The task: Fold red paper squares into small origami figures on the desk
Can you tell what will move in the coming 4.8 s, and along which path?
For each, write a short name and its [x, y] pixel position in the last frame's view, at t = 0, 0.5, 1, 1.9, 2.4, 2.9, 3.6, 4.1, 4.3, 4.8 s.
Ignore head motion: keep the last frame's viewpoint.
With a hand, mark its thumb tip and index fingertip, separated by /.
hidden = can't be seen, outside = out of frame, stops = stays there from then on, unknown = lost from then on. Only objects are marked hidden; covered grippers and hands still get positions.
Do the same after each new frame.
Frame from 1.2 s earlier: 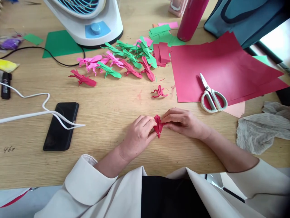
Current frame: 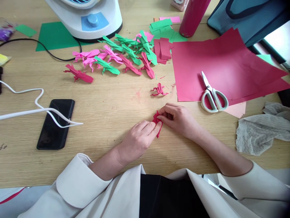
left hand: [154, 132]/[162, 123] [154, 131]/[161, 123] [154, 133]/[162, 124] [154, 131]/[158, 125] [156, 132]/[160, 124] [155, 130]/[158, 124] [152, 128]/[160, 117] [153, 125]/[154, 126] [153, 123]/[155, 123] [154, 121]/[155, 123]
right hand: [160, 117]/[159, 118] [171, 121]/[162, 118] [170, 128]/[158, 123] [169, 129]/[159, 124] [168, 129]/[159, 125] [167, 128]/[160, 125] [165, 130]/[157, 124] stops

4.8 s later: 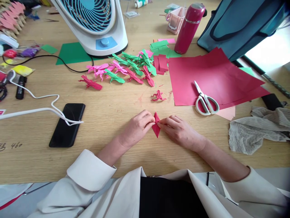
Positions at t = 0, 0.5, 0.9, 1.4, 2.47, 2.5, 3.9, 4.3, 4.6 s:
folded red origami paper: [156, 126] [157, 126] [157, 126] [157, 125] [157, 127] [156, 127] [153, 128] [144, 123] [143, 122]
left hand: [154, 122]/[155, 124] [149, 129]/[157, 124] [149, 130]/[157, 122] [150, 135]/[159, 122] [156, 138]/[158, 118] [156, 138]/[158, 118] [158, 127]/[154, 120] [148, 123]/[144, 122] [145, 121]/[143, 126]
right hand: [165, 130]/[156, 127] [165, 130]/[157, 127] [165, 130]/[157, 127] [162, 136]/[156, 130] [162, 138]/[155, 130] [162, 138]/[155, 130] [157, 124]/[159, 125] [142, 119]/[148, 122] [143, 119]/[150, 124]

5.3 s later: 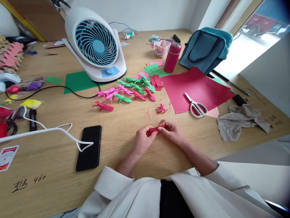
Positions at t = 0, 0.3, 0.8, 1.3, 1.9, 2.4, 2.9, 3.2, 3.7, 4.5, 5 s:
folded red origami paper: [153, 130] [154, 129] [155, 128] [161, 129] [160, 124] [162, 126] [163, 131] stops
left hand: [158, 131]/[157, 133] [159, 132]/[157, 132] [160, 132]/[158, 131] [159, 124]/[158, 130] [158, 122]/[156, 122] [160, 126]/[160, 126] [161, 130]/[164, 130] [160, 135]/[163, 132] [162, 135]/[163, 134] [163, 134]/[164, 134] [161, 132]/[163, 134]
right hand: [158, 129]/[160, 131] [159, 128]/[161, 130] [159, 128]/[163, 129] [161, 128]/[165, 131] [165, 120]/[172, 127] [171, 128]/[169, 124] [167, 133]/[165, 133] stops

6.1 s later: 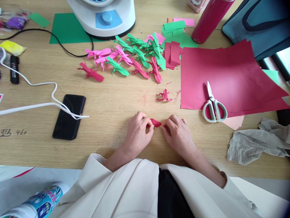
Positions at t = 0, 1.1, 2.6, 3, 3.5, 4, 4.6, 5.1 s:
left hand: [150, 125]/[151, 127] [150, 125]/[151, 127] [151, 123]/[150, 124] [149, 123]/[148, 124] [142, 135]/[152, 126] [145, 134]/[153, 125] [143, 136]/[151, 126] [142, 137]/[151, 127]
right hand: [162, 125]/[163, 128] [168, 133]/[156, 128] [164, 134]/[156, 128] [164, 134]/[155, 127] [163, 133]/[154, 127] stops

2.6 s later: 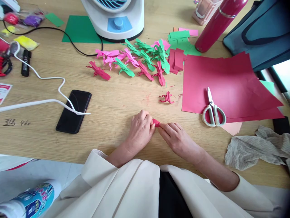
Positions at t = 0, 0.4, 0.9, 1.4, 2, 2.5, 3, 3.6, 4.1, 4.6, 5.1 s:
folded red origami paper: [156, 123] [154, 122] [153, 122] [153, 122] [152, 122] [152, 122] [152, 122] [154, 123] [153, 126] [154, 130] [159, 126]
left hand: [152, 123]/[151, 124] [150, 123]/[150, 124] [144, 133]/[154, 126] [147, 133]/[154, 125] [144, 135]/[152, 125] [143, 136]/[152, 127] [144, 135]/[152, 125] [147, 133]/[155, 125] [151, 127]/[153, 120] [152, 129]/[148, 121] [161, 125]/[155, 127]
right hand: [165, 134]/[158, 128] [165, 134]/[156, 127] [164, 133]/[155, 126] [164, 134]/[155, 127] [163, 134]/[154, 127] [163, 134]/[153, 127] [164, 135]/[155, 127] [163, 130]/[159, 124] [157, 127]/[155, 125] [158, 129]/[156, 130] [160, 125]/[160, 126]

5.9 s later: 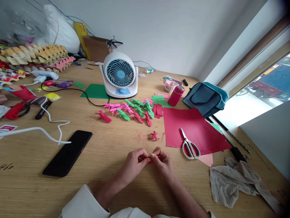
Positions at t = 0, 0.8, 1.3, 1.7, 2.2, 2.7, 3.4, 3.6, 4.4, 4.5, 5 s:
folded red origami paper: [152, 159] [149, 163] [150, 162] [149, 160] [148, 162] [146, 163] stops
left hand: [150, 159]/[146, 163] [148, 159]/[146, 162] [149, 160]/[148, 162] [146, 158]/[146, 158] [144, 159]/[148, 158] [142, 164]/[146, 163] [146, 165]/[144, 167] [146, 165]/[144, 167] [146, 164]/[145, 167] [146, 164]/[144, 167] [141, 163]/[140, 166]
right hand: [151, 155]/[152, 161] [150, 158]/[152, 160] [151, 159]/[151, 162] [153, 160]/[152, 157] [150, 167]/[149, 163] [149, 167]/[147, 167] [150, 168]/[149, 168] [150, 167]/[150, 169] [150, 165]/[149, 168] stops

